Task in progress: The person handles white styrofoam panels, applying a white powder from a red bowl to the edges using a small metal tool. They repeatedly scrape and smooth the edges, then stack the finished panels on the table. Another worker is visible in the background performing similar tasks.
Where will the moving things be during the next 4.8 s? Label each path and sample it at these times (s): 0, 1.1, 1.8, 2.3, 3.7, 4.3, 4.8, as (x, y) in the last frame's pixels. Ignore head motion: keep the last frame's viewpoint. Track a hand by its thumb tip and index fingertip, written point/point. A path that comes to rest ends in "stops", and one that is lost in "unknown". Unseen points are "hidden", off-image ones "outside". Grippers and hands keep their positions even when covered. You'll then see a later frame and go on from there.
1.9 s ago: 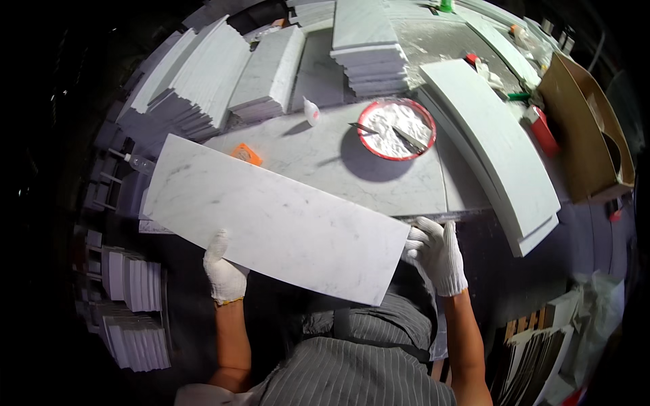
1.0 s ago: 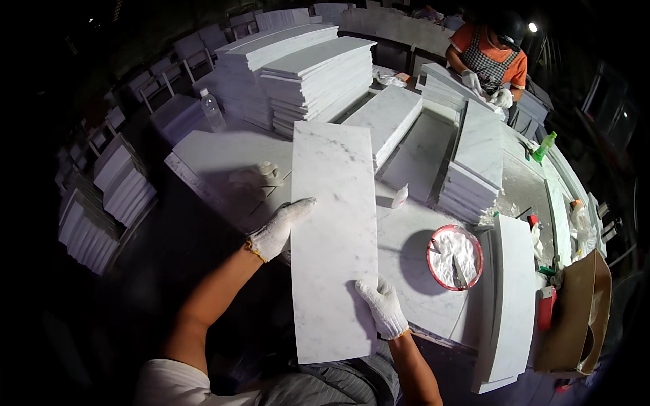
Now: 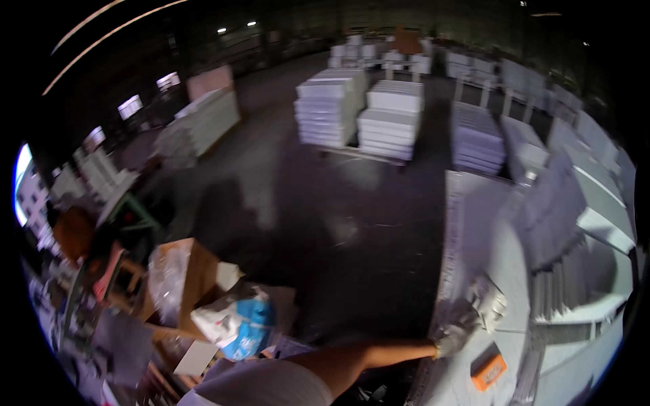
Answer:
white marble-patterned panel: (551, 208) hidden (600, 311) (602, 285) (601, 273) (608, 279) (608, 279)
left hand: (470, 330)/(477, 321) (481, 322)/(488, 310) (465, 333)/(475, 324) (462, 332)/(473, 322) (465, 330)/(476, 320) (461, 332)/(471, 323) (466, 330)/(476, 321)
right hand: (563, 341)/(558, 333) (549, 238)/(545, 239) unknown

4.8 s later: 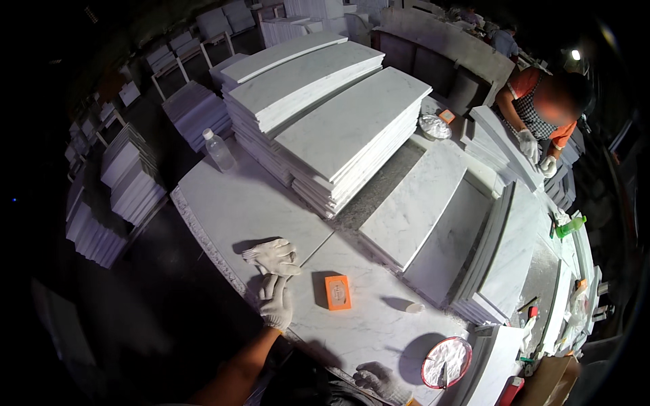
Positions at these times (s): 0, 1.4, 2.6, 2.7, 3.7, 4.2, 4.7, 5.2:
white marble-patterned panel: (500, 367) (500, 367) (500, 367) (500, 367) (500, 367) (471, 382) (459, 379) (455, 381)
left hand: (287, 290)/(284, 277) (281, 274)/(280, 263) (362, 399)/(371, 396) (363, 403)/(372, 401) outside (511, 345)/(526, 329) (521, 322)/(506, 318) (516, 317)/(504, 313)
right hand: (363, 368)/(357, 364) outside outside unknown

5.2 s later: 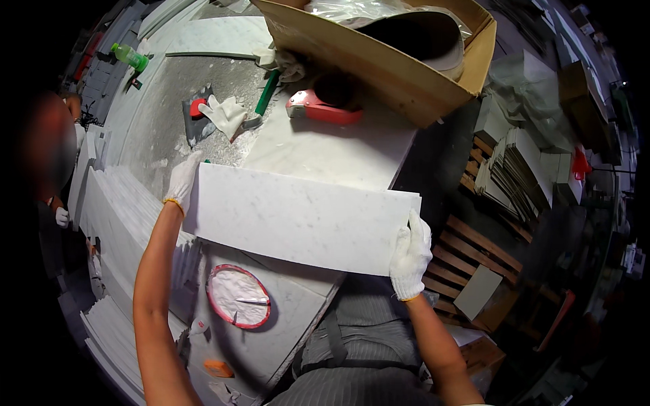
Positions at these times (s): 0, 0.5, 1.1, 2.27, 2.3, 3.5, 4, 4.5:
white marble-patterned panel: (303, 218) (298, 218) (294, 204) (292, 229) (293, 229) (286, 229) (297, 211) (285, 203)
bunch of white marble-patterned panels: hidden (303, 190) (294, 201) (288, 250) (288, 250) (283, 248) (294, 227) (282, 220)
left hand: (198, 153)/(203, 164) (178, 135)/(187, 136) (139, 151)/(153, 163) (163, 198)/(177, 184) (163, 200)/(177, 185) (172, 200)/(183, 184) (170, 175)/(180, 174) (168, 164)/(181, 166)
right hand: (406, 232)/(413, 212) (395, 233)/(408, 216) (396, 257)/(424, 228) (418, 247)/(393, 248) (416, 250)/(393, 249) (417, 253)/(403, 243) (437, 227)/(417, 239) (353, 225)/(354, 211)

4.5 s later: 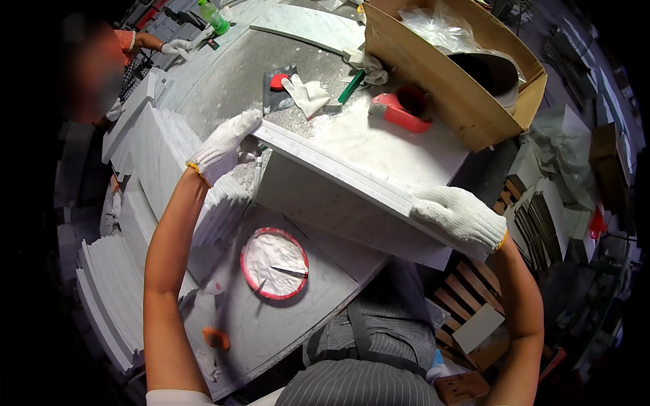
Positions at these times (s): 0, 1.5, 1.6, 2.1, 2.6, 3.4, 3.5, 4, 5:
white marble-patterned panel: (362, 179) (363, 161) (364, 160) (354, 161) (354, 160) (437, 172) (445, 178) (451, 202) (340, 199)
bunch of white marble-patterned panels: (355, 193) (355, 204) (356, 204) (345, 219) (337, 221) (344, 211) (346, 212) (335, 206) (311, 215)
left hand: (255, 115)/(263, 123) (244, 130)/(252, 130) (243, 132)/(250, 130) (234, 153)/(242, 146) (250, 168)/(253, 162) (254, 176)/(267, 167) (256, 174)/(269, 165) (268, 173)/(270, 188) (365, 283)/(356, 288)
right hand: (423, 205)/(418, 199) (421, 184)/(437, 186) (421, 184)/(437, 187) (424, 198)/(422, 154) (422, 190)/(434, 181) (495, 231)/(497, 231) (504, 245)/(505, 247) (494, 266)/(490, 266) (391, 210)/(399, 215)

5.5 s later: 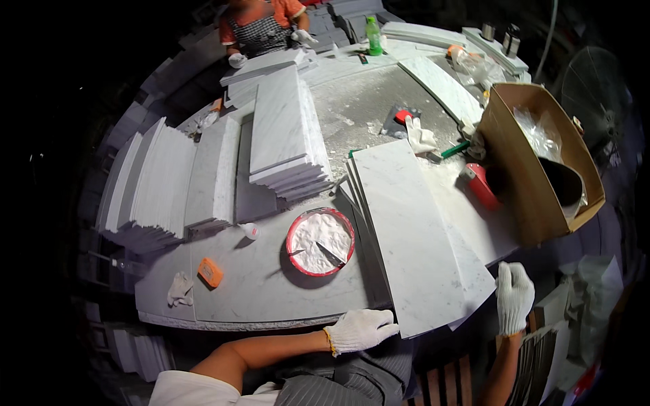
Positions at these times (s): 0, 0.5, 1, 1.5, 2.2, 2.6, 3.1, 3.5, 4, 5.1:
white marble-patterned panel: (408, 233) (408, 233) (418, 240) (428, 241) (425, 234) (426, 227) stops
bunch of white marble-patterned panels: (374, 231) (374, 231) (383, 239) (402, 253) (401, 252) (401, 244) stops
left hand: (397, 328)/(386, 325) (404, 346)/(394, 340) (410, 323)/(404, 324) (450, 336)/(445, 331) (387, 177)/(372, 152) (473, 333)/(494, 298) (414, 375)/(419, 369) (373, 366)/(367, 364) (341, 310)/(344, 307) (309, 301)/(306, 292)
right hand: (504, 264)/(501, 275) (466, 352)/(463, 348) (439, 359)/(434, 354) (439, 351)/(434, 347) (427, 355)/(422, 355) (422, 337)/(418, 335) (420, 341)/(418, 338) (400, 328)/(397, 325) (350, 295)/(359, 283) (346, 258)/(349, 250)

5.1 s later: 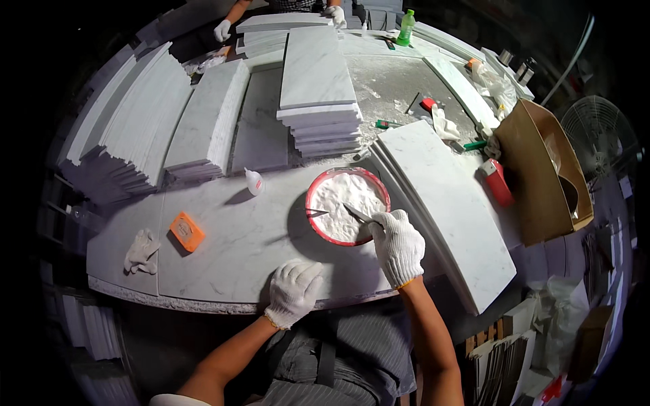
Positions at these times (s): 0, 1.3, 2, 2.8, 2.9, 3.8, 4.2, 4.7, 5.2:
small metal scraper blade: (359, 214) (361, 223) (373, 218) (459, 196) (458, 196) (495, 207) (474, 204) (449, 194) (447, 197)
right hand: (374, 227)/(378, 219) (374, 233)/(377, 224) (395, 229)/(394, 223) (467, 208)/(469, 204) (467, 209)/(470, 203) (486, 223)/(481, 219) (475, 221)/(479, 204) (451, 207)/(453, 194) (453, 208)/(452, 194)

